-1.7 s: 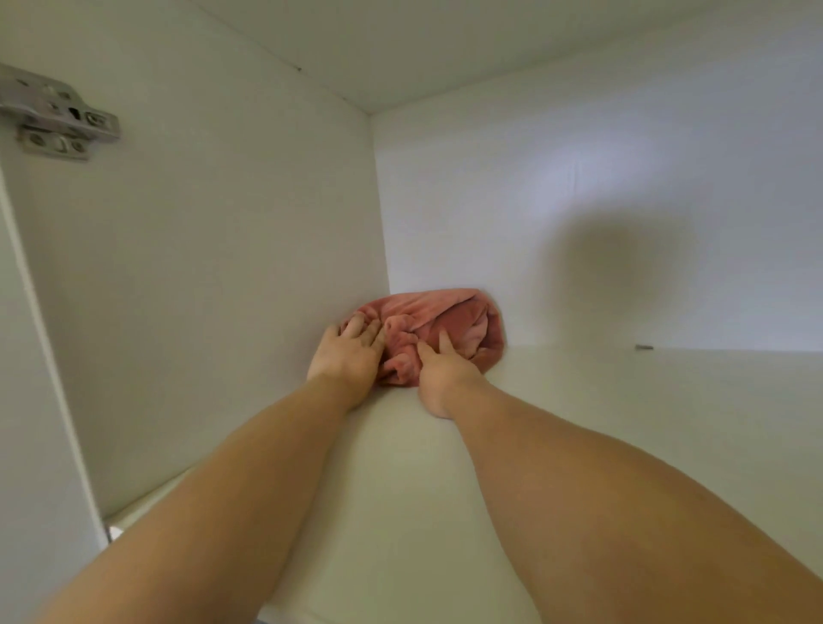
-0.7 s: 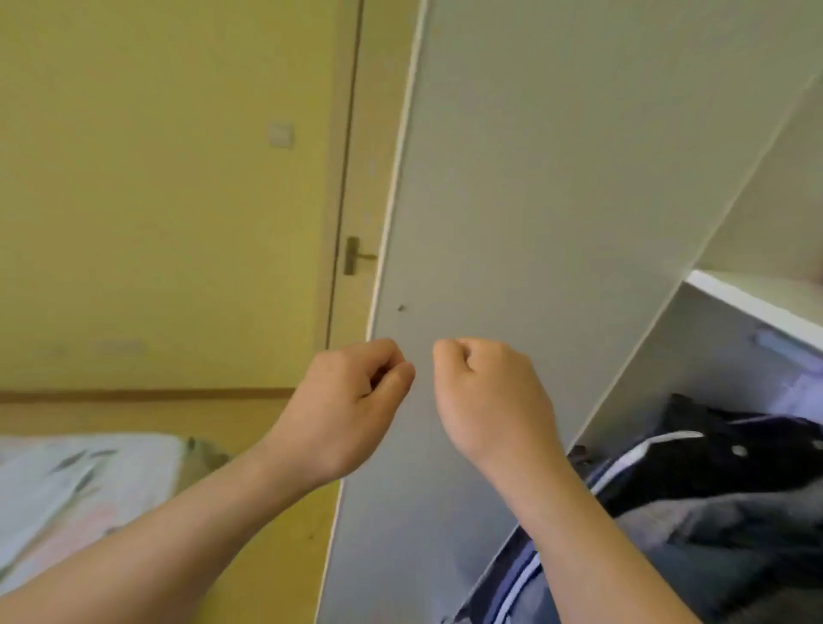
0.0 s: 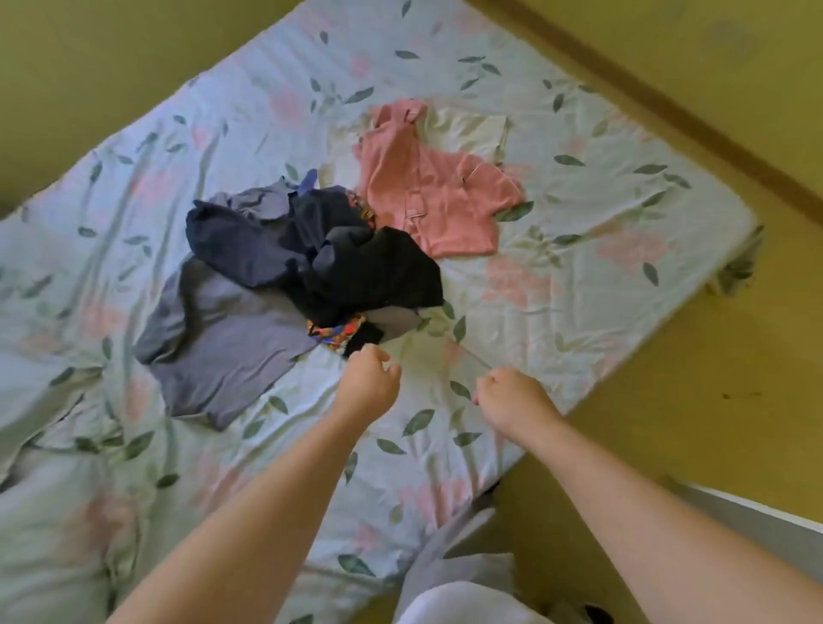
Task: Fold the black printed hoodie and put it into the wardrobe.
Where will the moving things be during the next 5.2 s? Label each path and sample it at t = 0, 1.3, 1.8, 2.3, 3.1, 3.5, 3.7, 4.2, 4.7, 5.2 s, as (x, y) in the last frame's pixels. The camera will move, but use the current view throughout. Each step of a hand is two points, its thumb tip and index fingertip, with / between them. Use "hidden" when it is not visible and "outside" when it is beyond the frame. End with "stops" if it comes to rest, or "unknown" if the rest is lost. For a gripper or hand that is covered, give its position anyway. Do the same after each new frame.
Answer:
black sweatshirt with teddy bear print: (328, 261) (395, 345) (553, 388) (725, 358) (504, 385) (537, 499) (622, 516) (578, 421) (610, 403) (614, 375)
left hand: (393, 363)/(385, 375) (377, 322)/(415, 379) (497, 357)/(589, 403) (601, 252)/(583, 231) unknown
right hand: (490, 383)/(481, 402) (418, 332)/(404, 338) (706, 289)/(620, 271) outside (669, 410)/(675, 319) (757, 301)/(759, 317) outside outside outside outside

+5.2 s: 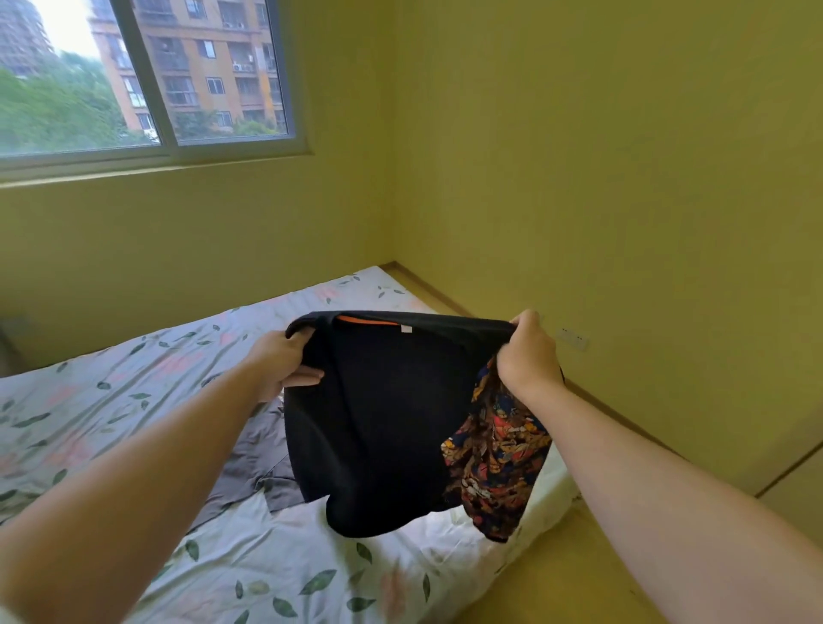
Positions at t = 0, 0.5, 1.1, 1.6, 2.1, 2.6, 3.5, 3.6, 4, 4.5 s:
black sweatshirt with teddy bear print: (401, 418) (376, 413) (351, 464) (347, 456) (356, 467) (347, 456) (388, 440) (391, 436) (413, 419) (418, 436)
left hand: (308, 327)/(307, 344) (269, 353)/(252, 341) (226, 362)/(211, 361) (296, 390)/(289, 384) (347, 424)/(344, 402) (392, 450)/(397, 433) (450, 458)/(446, 435) (455, 453)/(445, 428) (461, 456)/(455, 413) (448, 398)/(446, 398)
right hand: (518, 345)/(511, 328) (515, 346)/(512, 336) (480, 349)/(494, 364) (424, 370)/(433, 376) (411, 427)/(412, 416) (418, 440)/(422, 460) (482, 413)/(485, 423) (491, 413)/(492, 423) (516, 396)/(520, 411) (468, 398)/(469, 393)

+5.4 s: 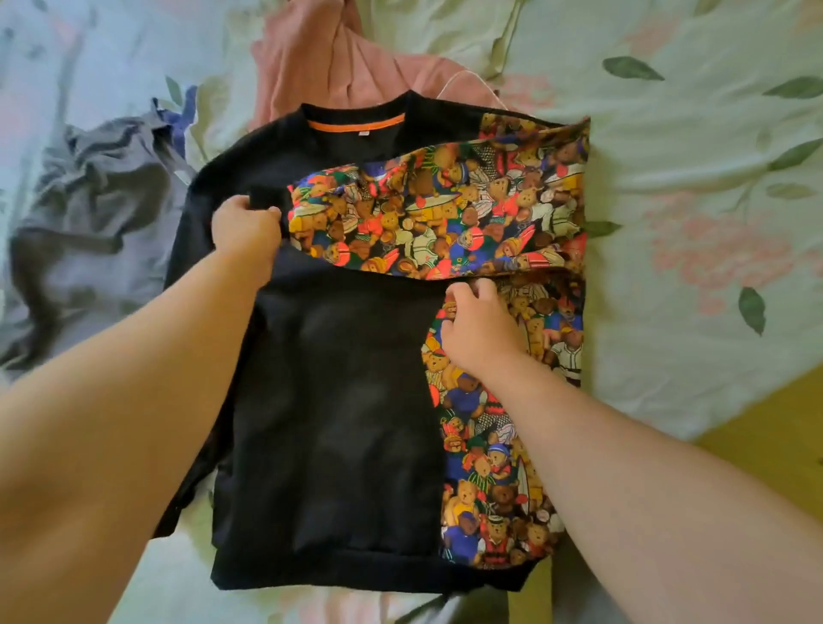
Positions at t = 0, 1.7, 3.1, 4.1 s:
black sweatshirt with teddy bear print: (386, 341) (447, 328) (383, 347) (343, 351)
left hand: (272, 208)/(264, 197) (640, 162)/(600, 172) (253, 194)/(245, 195) (175, 361)/(182, 365)
right hand: (451, 317)/(452, 283) (574, 281)/(563, 281) (383, 287)/(367, 264) (352, 324)/(363, 260)

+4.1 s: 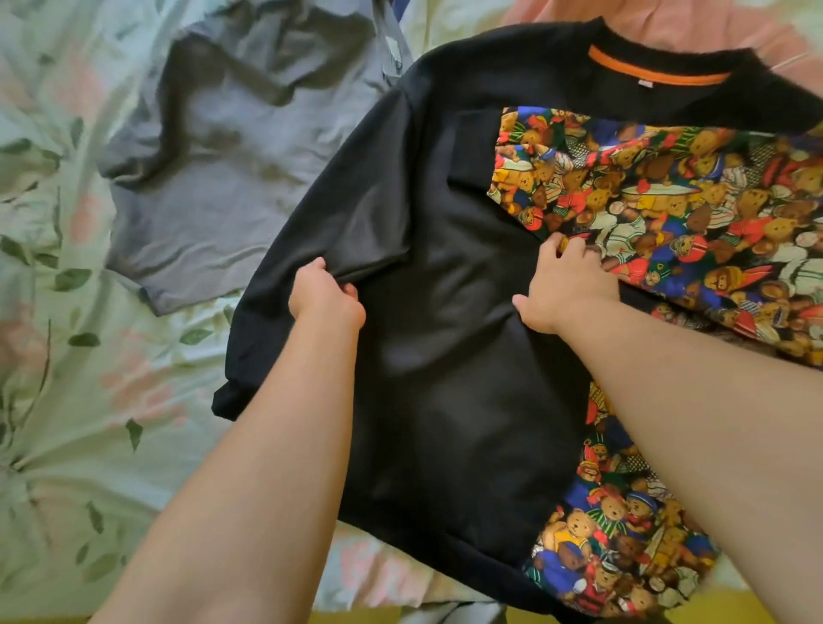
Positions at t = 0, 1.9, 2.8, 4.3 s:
black sweatshirt with teddy bear print: (502, 322) (546, 326) (573, 334) (549, 366)
left hand: (322, 256)/(322, 262) (446, 215)/(427, 196) (401, 185)/(401, 195) (427, 179)/(415, 170)
right hand: (515, 295)/(560, 231) (756, 316)/(774, 311) (816, 329)/outside (787, 350)/(802, 346)

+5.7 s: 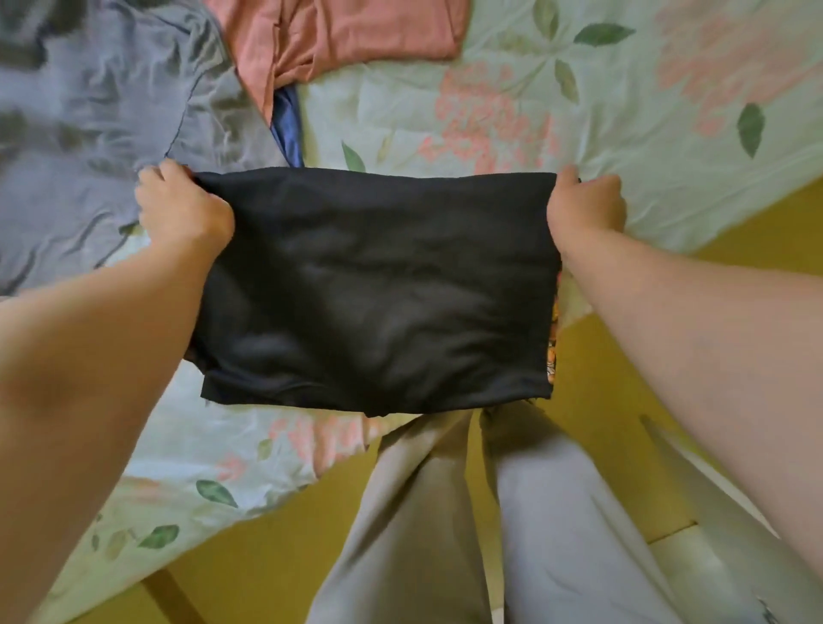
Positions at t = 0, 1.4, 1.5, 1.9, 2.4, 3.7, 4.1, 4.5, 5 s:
black sweatshirt with teddy bear print: (379, 289) (370, 258) (370, 257) (378, 255) (525, 197) (411, 244) (413, 255) stops
left hand: (199, 202)/(178, 174) (298, 187)/(309, 126) (350, 185)/(346, 128) (387, 229)/(355, 194) (515, 158)/(472, 133) (278, 173)/(289, 195) (283, 174)/(295, 157) (265, 198)/(282, 180) (280, 175)/(282, 173)
right hand: (577, 166)/(591, 185) (526, 180)/(538, 220) (512, 203)/(529, 230) (515, 266)/(529, 273) (699, 122)/(695, 103) (374, 277)/(368, 262) (450, 112)/(424, 107) (455, 106)/(451, 112) (428, 100)/(439, 114)

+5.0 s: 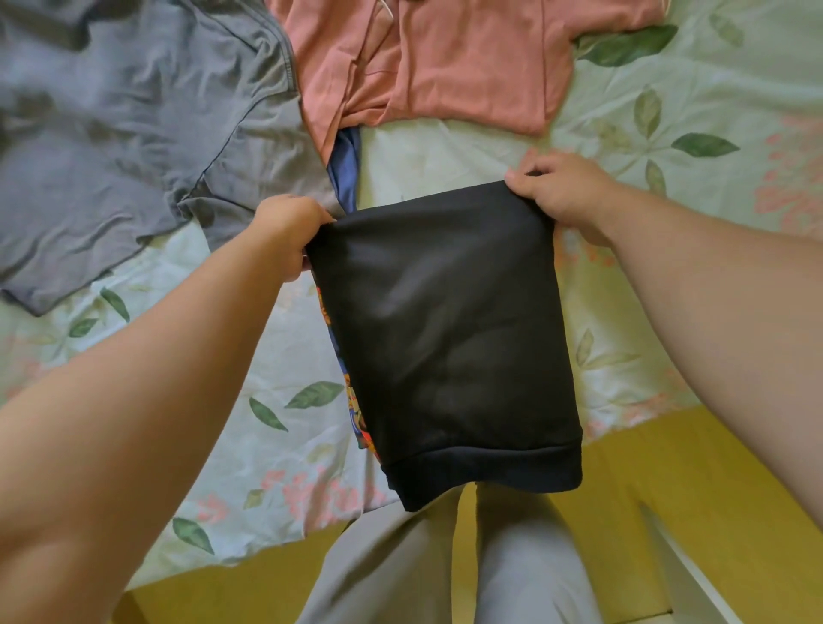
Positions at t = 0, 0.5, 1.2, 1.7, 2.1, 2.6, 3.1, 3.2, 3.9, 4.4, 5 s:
black sweatshirt with teddy bear print: (450, 335) (450, 330) (469, 333) (466, 345) (453, 332) (457, 317) (444, 325) (444, 323) (442, 323) (444, 330) (476, 453)
left hand: (329, 225)/(330, 221) (327, 221)/(277, 204) (558, 155)/(517, 169) (525, 319)/(555, 266) (505, 314)/(539, 267) (424, 276)/(433, 216) (379, 322)/(348, 322) (376, 326)/(356, 319) (358, 329)/(366, 318) (358, 346)/(355, 307) (391, 449)/(386, 389)
right hand: (504, 175)/(511, 190) (539, 176)/(559, 179) (534, 381)/(549, 398) (503, 380)/(562, 346) (476, 375)/(534, 343) (398, 433)/(382, 380) (518, 292)/(539, 275) (509, 295)/(521, 269) (520, 303)/(528, 280) (532, 316)/(532, 275) (561, 424)/(552, 363)

